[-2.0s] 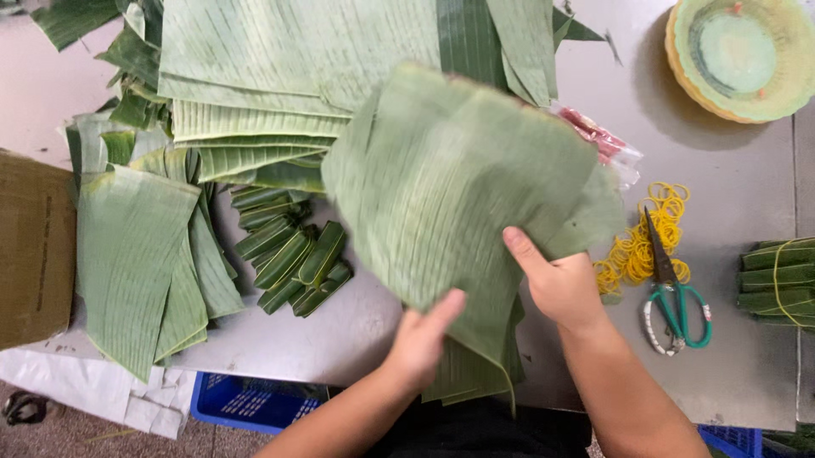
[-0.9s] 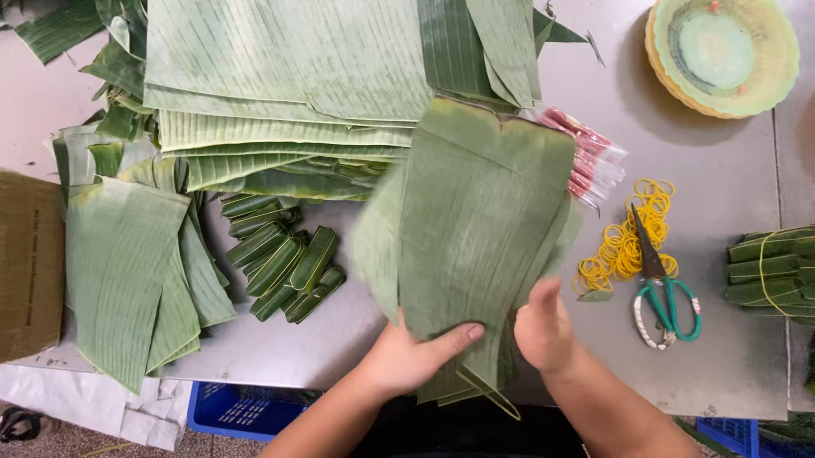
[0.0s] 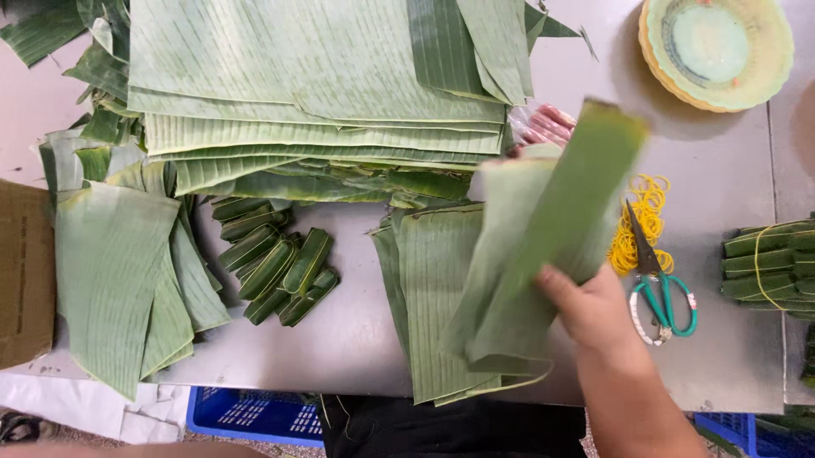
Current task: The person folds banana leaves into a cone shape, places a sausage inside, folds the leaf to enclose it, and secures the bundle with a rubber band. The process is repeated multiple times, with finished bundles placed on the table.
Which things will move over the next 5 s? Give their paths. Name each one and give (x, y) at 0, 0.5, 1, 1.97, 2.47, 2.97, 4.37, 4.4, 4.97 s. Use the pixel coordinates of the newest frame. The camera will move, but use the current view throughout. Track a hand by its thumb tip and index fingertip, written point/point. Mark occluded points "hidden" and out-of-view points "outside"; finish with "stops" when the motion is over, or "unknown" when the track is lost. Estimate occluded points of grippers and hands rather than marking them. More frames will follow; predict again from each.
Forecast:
torn banana leaf pieces: (541, 242) (447, 288) (488, 226) (108, 309) (170, 273) (308, 269) (462, 275) (463, 276) (456, 285)
long pale banana leaf strip: hidden hidden hidden hidden hidden (330, 62) (432, 81) stops
plastic-wrapped pink sausage: hidden hidden hidden hidden hidden hidden (545, 196) (545, 199) (461, 330)
left hand: outside (444, 352)/(458, 304) (440, 388)/(415, 363) outside/(38, 292) (171, 272)/(202, 252) (300, 259)/(314, 229) (466, 364)/(477, 321) (466, 364)/(475, 321) (423, 328)/(404, 341)
right hand: (543, 267)/(542, 232) (491, 298)/(485, 270) (524, 254)/(517, 231) (588, 264)/(561, 281) (387, 343)/(370, 297) (449, 118)/(454, 77) (557, 216)/(564, 216) (553, 227)/(557, 227) (498, 332)/(501, 339)

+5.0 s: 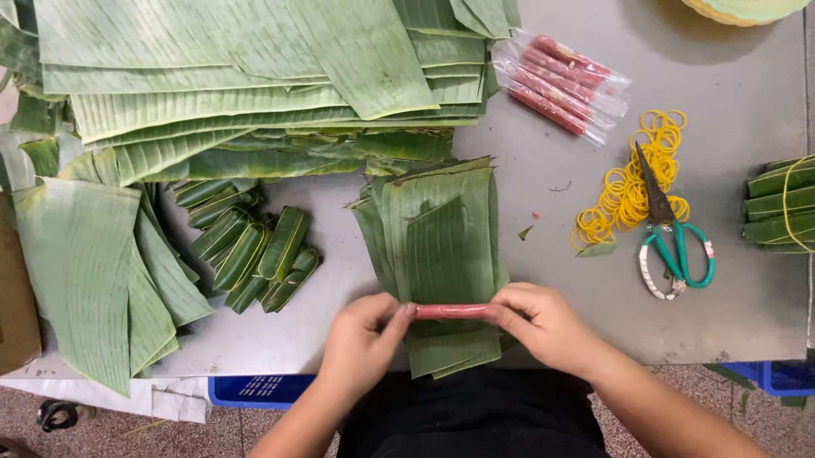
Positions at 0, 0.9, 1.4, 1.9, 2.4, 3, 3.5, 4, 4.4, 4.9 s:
torn banana leaf pieces: (443, 265) (440, 255) (439, 251) (438, 289) (438, 281) (439, 256) (438, 227) (449, 293) (428, 295) (462, 309)
rectangular banana leaf sheet: (448, 346) (448, 346) (448, 346) (446, 267) (442, 253) (435, 235) (430, 229) hidden hidden hidden
left hand: (411, 312)/(392, 327) (427, 309)/(429, 281) (437, 343)/(447, 326) (424, 348)/(433, 321) (432, 281)/(428, 259) (432, 279)/(432, 261) (437, 253)/(421, 211) (448, 307)/(448, 265) (448, 300)/(433, 258) (454, 368)/(442, 250)
right hand: (489, 312)/(494, 317) (462, 306)/(451, 283) (469, 280)/(444, 251) (469, 349)/(455, 300) (461, 317)/(452, 284) (454, 288)/(445, 264) (456, 249)/(445, 216) (475, 292)/(461, 234) (464, 345)/(448, 302) (473, 360)/(448, 287)

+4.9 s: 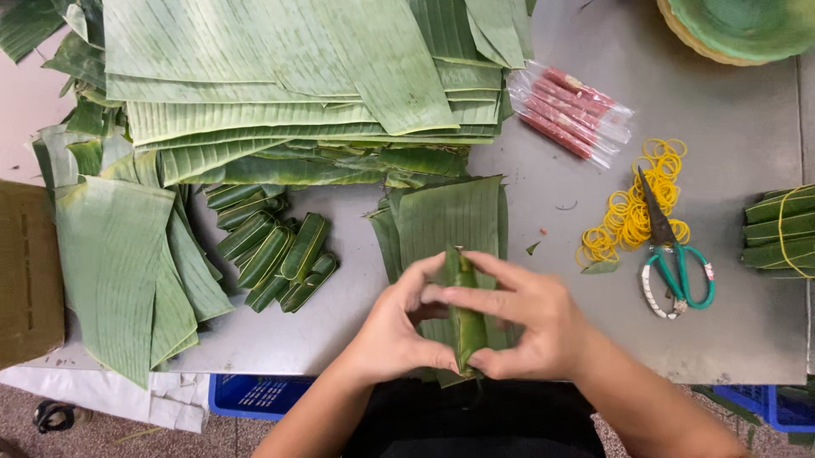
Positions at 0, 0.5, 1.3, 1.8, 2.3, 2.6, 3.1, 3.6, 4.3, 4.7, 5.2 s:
torn banana leaf pieces: (466, 316) (479, 329) (487, 328) (490, 331) (476, 317) (455, 311) (412, 266) (391, 272) (450, 319) (409, 394) (245, 250)
yellow rubber band: hidden hidden hidden hidden (620, 239) (479, 272) (404, 280) (432, 308) (434, 323) (401, 396) hidden
narrow pale banana leaf piece: (497, 32) (497, 32) (497, 32) (497, 32) (497, 32) (497, 32) (497, 32) (497, 32) (497, 32) (497, 32) (487, 5)
left hand: (457, 368)/(449, 258) (454, 346)/(489, 305) (468, 349)/(490, 288) (500, 363)/(476, 278) (481, 371)/(463, 261) (444, 363)/(463, 261) (427, 320)/(388, 221) (416, 317)/(354, 226) (465, 369)/(442, 260) (388, 456)/(419, 328) (231, 297)/(226, 239)
right hand: (476, 362)/(454, 292) (471, 347)/(460, 330) (506, 309)/(493, 291) (557, 266)/(544, 258) (612, 237)/(617, 235) (483, 295)/(482, 289) (457, 356)/(458, 352) (529, 390)/(480, 372) (477, 349)/(452, 296) (471, 317)/(455, 315) (492, 58)/(498, 15)

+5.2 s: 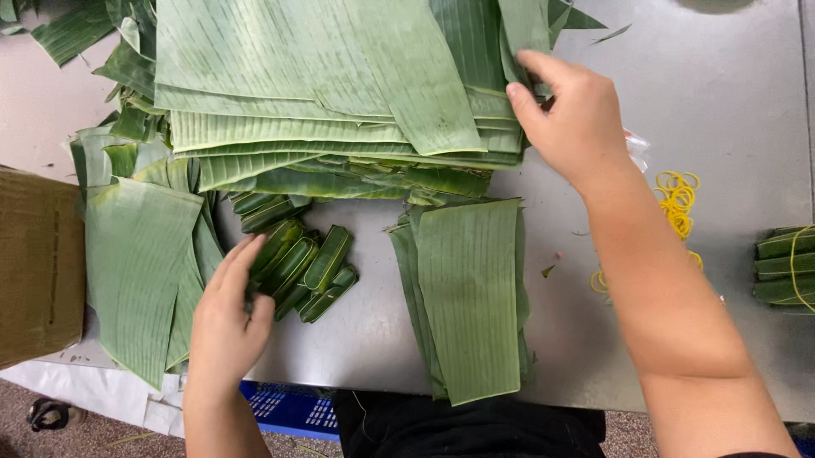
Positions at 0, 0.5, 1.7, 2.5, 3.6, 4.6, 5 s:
long pale banana leaf strip: (418, 74) (376, 67) (470, 345) (471, 279) (473, 278) (469, 278) (468, 272)
plastic-wrapped pink sausage: hidden hidden hidden hidden (554, 234) (463, 311) (466, 296)
bunch of wrapped pink sausages: hidden hidden (717, 96) (651, 96) (596, 111) stops
left hand: (257, 296)/(258, 239) (374, 258)/(368, 214) (409, 288)/(476, 272) (461, 349)/(486, 305) (485, 370)/(482, 307) (432, 299)/(434, 308) (454, 302)/(444, 294)
right hand: (520, 85)/(528, 47) (429, 184)/(437, 138) (471, 404)/(435, 372) (686, 66)/(705, 58) (595, 264)/(589, 254) (499, 316)/(497, 325) (487, 307)/(496, 296)

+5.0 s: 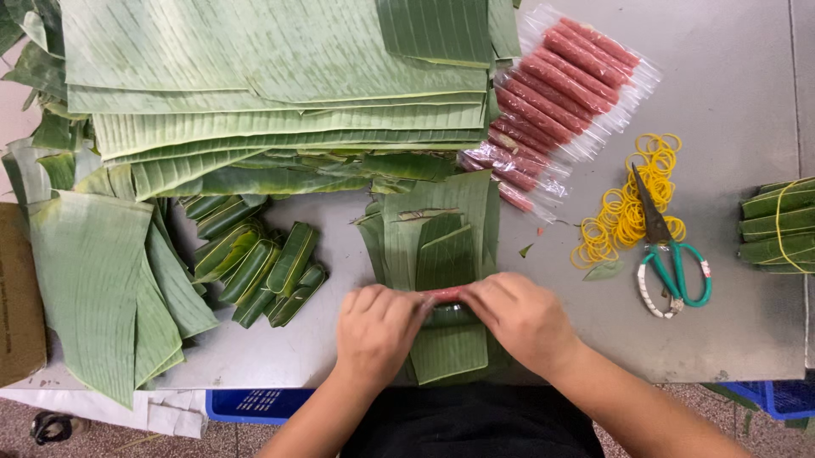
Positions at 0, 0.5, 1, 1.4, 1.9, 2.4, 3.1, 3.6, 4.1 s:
long pale banana leaf strip: (443, 270) (443, 260) (437, 248) (433, 303) (439, 295) (436, 278) (431, 265) (422, 262) (430, 315)
rectangular banana leaf sheet: (448, 350) (448, 350) (448, 350) (434, 252) (430, 251) (431, 245) (430, 249) hidden hidden
left hand: (431, 303)/(419, 297) (437, 294)/(435, 276) (435, 316)/(437, 296) (441, 378)/(446, 349) (431, 302)/(426, 281) (428, 290)/(425, 272) (425, 280)/(421, 256) (426, 275)/(413, 246) (451, 327)/(440, 287)
right hand: (466, 304)/(475, 292) (465, 303)/(456, 279) (471, 281)/(445, 252) (461, 340)/(449, 305) (457, 332)/(449, 301) (450, 301)/(443, 277) (456, 276)/(441, 248) (443, 273)/(439, 232) (464, 363)/(455, 300)

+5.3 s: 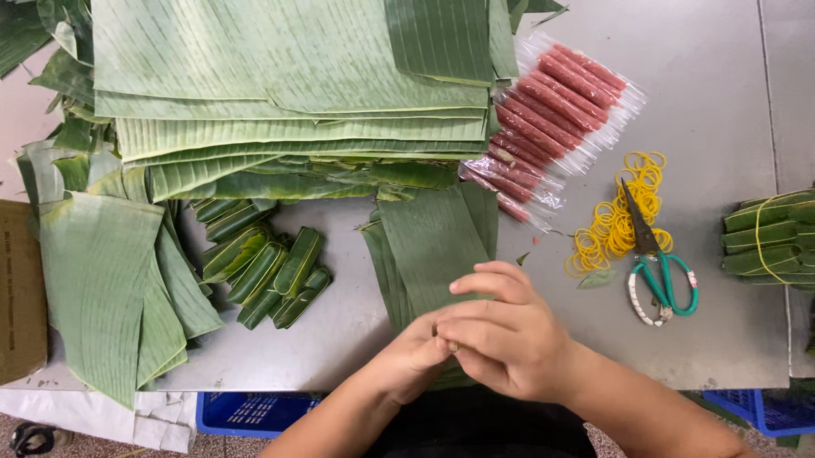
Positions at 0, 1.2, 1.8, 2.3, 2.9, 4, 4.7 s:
long pale banana leaf strip: (446, 343) (490, 334) (472, 322) (435, 283) (414, 298) (379, 363) (235, 284)
yellow rubber band: hidden hidden (534, 283) (436, 296) (411, 302) (377, 364) hidden
dark green banana leaf piece: (439, 39) (439, 39) (439, 39) (439, 39) (439, 39) (439, 39) (286, 54)
left hand: (441, 342)/(489, 318) (489, 361)/(484, 293) (476, 378)/(466, 272) (443, 325)/(404, 233) (441, 323)/(372, 250) (360, 409)/(379, 296) (234, 286)/(214, 223)
right hand: (456, 345)/(448, 331) (511, 293)/(490, 284) (552, 280)/(547, 272) (480, 365)/(474, 357) (575, 331)/(505, 302) (426, 295)/(413, 295) (375, 173)/(316, 150)

